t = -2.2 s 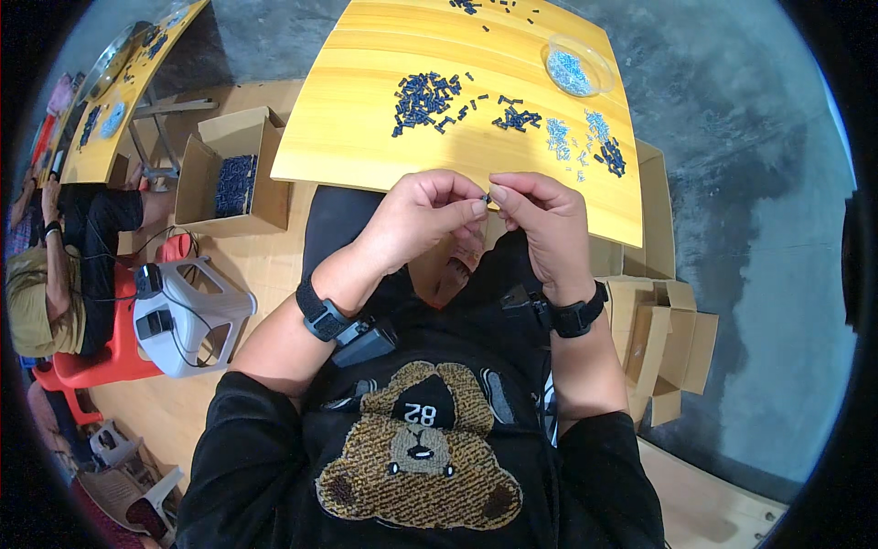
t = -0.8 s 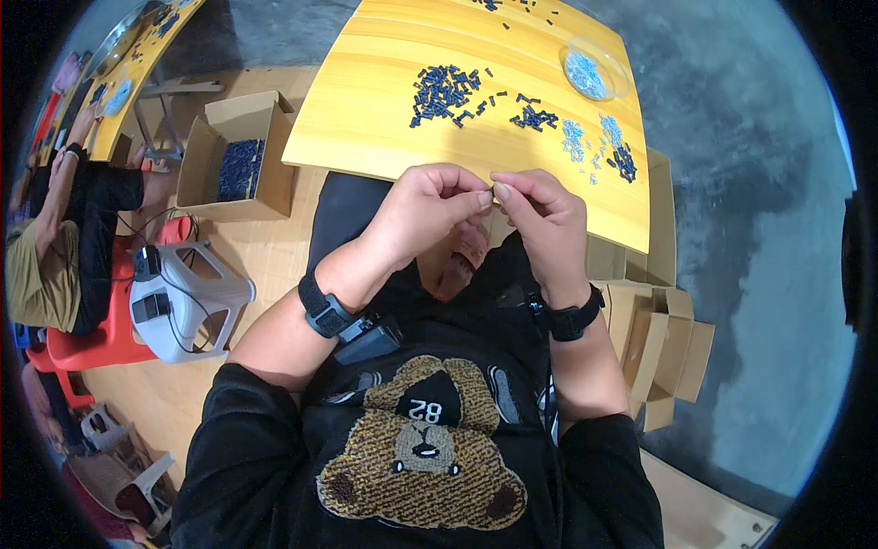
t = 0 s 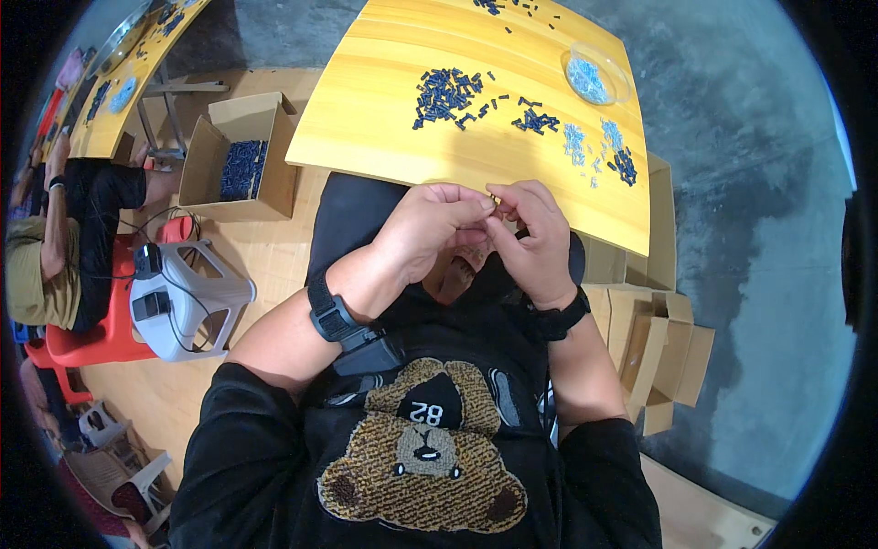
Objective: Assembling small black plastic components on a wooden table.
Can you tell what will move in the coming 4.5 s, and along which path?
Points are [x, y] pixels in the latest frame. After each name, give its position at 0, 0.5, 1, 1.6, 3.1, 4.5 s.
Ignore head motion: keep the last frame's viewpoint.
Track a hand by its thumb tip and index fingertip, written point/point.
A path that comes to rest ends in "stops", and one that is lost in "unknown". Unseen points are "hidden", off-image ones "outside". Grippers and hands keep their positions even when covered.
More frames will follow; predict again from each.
small black plastic assembly: [494, 199] [492, 203] [479, 214] [476, 207] hidden hidden
left hand: [485, 199]/[495, 205] [484, 203]/[495, 209] [474, 214]/[481, 222] [475, 208]/[483, 212] [226, 171]/[242, 173] [195, 156]/[214, 163]
right hand: [493, 222]/[495, 191] [491, 224]/[495, 197] [484, 228]/[498, 214] [482, 223]/[491, 220] [506, 196]/[515, 201] [507, 196]/[517, 203]

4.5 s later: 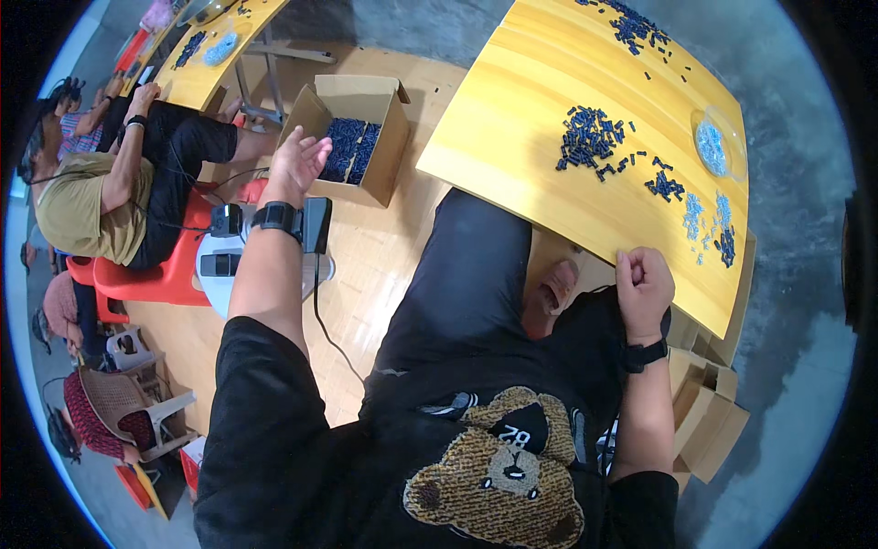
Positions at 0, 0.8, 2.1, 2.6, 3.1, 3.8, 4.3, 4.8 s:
small bunch of black plastic parts: [664, 185] [664, 185] [664, 185] [664, 185] [658, 186] [645, 167] [634, 154] [637, 165]
left hand: [300, 128]/[318, 139] [459, 112]/[474, 113] [593, 197]/[599, 194] [597, 201]/[601, 199] [653, 247]/[671, 223] [667, 313]/[708, 233] [596, 176]/[592, 112] [597, 204]/[588, 114]
right hand: [624, 256]/[632, 265] [620, 256]/[627, 264] [651, 252]/[648, 252] [666, 196]/[667, 197] [674, 198]/[680, 190] unknown

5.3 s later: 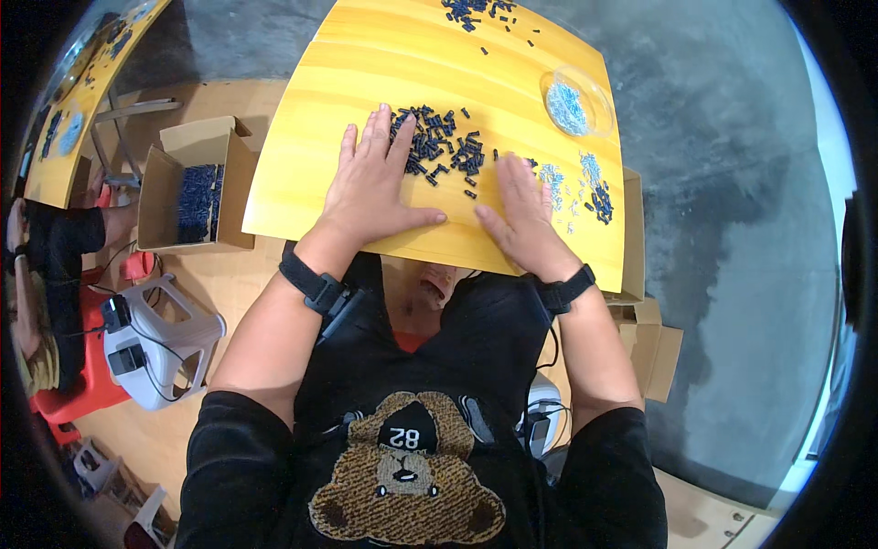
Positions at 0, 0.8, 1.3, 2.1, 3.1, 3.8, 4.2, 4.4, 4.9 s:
small black plastic socket: hidden hidden hidden hidden hidden [486, 148] [472, 204] [466, 209] [459, 229]
left hand: [436, 209]/[407, 116] [431, 216]/[413, 125] [467, 235]/[467, 150] [420, 182]/[379, 89] unknown
right hand: [479, 212]/[506, 162] [497, 214]/[521, 167] [479, 158]/[513, 124] [479, 133]/[486, 113] [454, 120]/[451, 118] [489, 154]/[490, 145] [484, 218]/[487, 207] [478, 217]/[481, 206] [470, 237]/[468, 227]

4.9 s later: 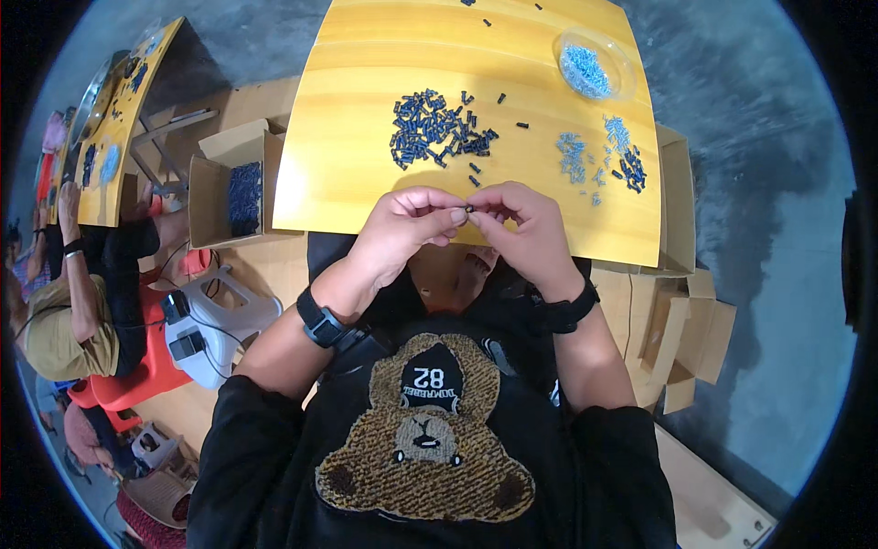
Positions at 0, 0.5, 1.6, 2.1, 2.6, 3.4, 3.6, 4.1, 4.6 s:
tiny light blue insert: hidden hidden hidden [598, 203] [598, 203] [598, 203] [597, 202] [595, 201] [563, 205]
left hand: [455, 213]/[460, 207] [453, 216]/[461, 214] [432, 191]/[452, 217] [448, 209]/[456, 211] [452, 209]/[456, 214] [462, 212]/[467, 216] [455, 209]/[461, 213] [445, 201]/[453, 207] [446, 204]/[453, 211]
right hand: [478, 216]/[476, 206] [475, 220]/[470, 208] [466, 235]/[469, 211] [464, 232]/[468, 208] [464, 236]/[464, 207] [497, 232]/[500, 215] [576, 214]/[578, 205] [602, 210]/[602, 207] [589, 194]/[588, 193]

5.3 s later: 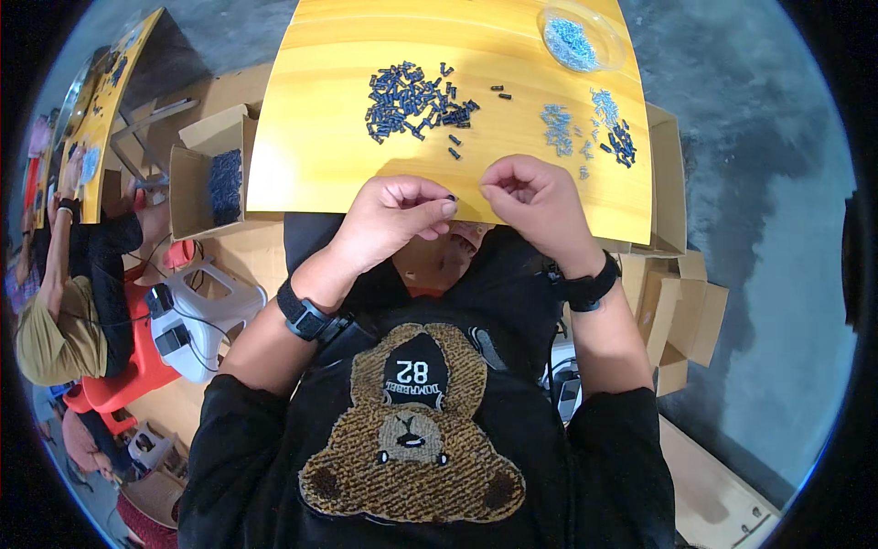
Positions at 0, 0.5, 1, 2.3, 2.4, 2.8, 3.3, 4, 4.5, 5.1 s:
small black plastic socket: [450, 199] [454, 208] [447, 203] [453, 192] [444, 182] [410, 147] [409, 154] [429, 169] [438, 168] [450, 177]
small black plastic tube: [454, 154] [454, 154] [454, 154] [454, 154] [454, 154] [454, 154] [454, 152] [439, 176] [449, 181] [460, 189]
tiny light blue insert: [481, 187] [454, 206] hidden hidden hidden hidden hidden hidden hidden hidden
left hand: [446, 206]/[451, 202] [451, 218]/[455, 214] [445, 211]/[449, 208] [439, 187]/[451, 192] [433, 180]/[445, 185] [399, 147]/[409, 150] [400, 154]/[408, 156] [424, 166]/[429, 167] [438, 177]/[439, 172] [446, 185]/[450, 181]
right hand: [489, 189]/[489, 189] [470, 208]/[464, 202] [461, 206]/[454, 193] [451, 207]/[453, 182] [451, 205]/[453, 178] [484, 187]/[489, 175] [463, 160]/[471, 159] [450, 183]/[455, 179] [454, 186]/[457, 180] [465, 190]/[464, 189]

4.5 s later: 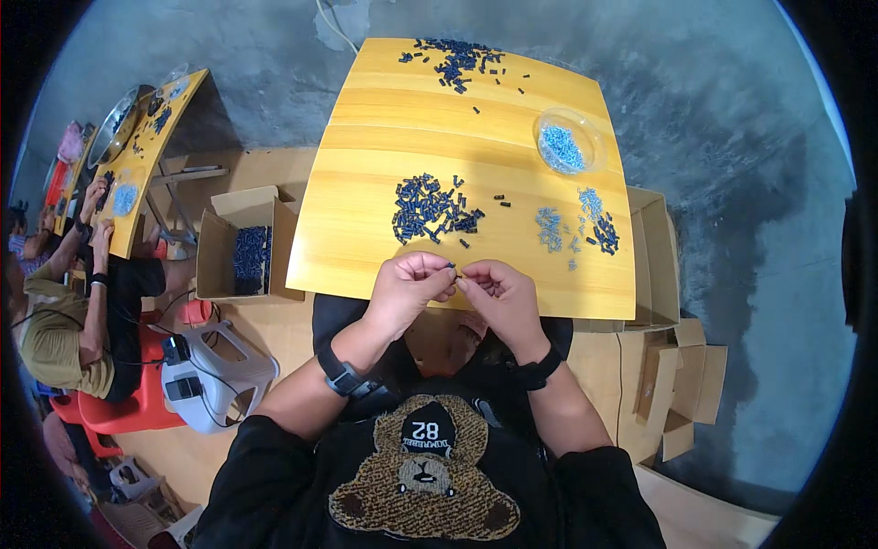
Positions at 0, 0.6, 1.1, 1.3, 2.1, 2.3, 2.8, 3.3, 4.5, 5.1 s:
small black plastic socket: [450, 266] [460, 274] [473, 284] [472, 287] [471, 292] [467, 289] [462, 285] [454, 280] [463, 295] [464, 298]
small black plastic tube: [460, 277] [469, 283] [481, 277] [479, 281] [474, 287] [470, 285] [463, 282] [452, 276] [459, 293] [463, 295]
left hand: [450, 273]/[451, 269] [457, 280]/[460, 276] [463, 289]/[470, 285] [464, 290]/[471, 287] [459, 291]/[470, 294] [458, 290]/[469, 292] [454, 286]/[463, 289] [446, 276]/[457, 282] [455, 290]/[465, 296] [454, 297]/[465, 300]
right hand: [463, 281]/[466, 276] [472, 284]/[471, 283] [489, 278]/[488, 272] [488, 281]/[487, 274] [482, 288]/[481, 280] [478, 286]/[477, 278] [472, 283]/[469, 276] [455, 296]/[458, 271] [458, 310]/[462, 283] [462, 313]/[465, 285]

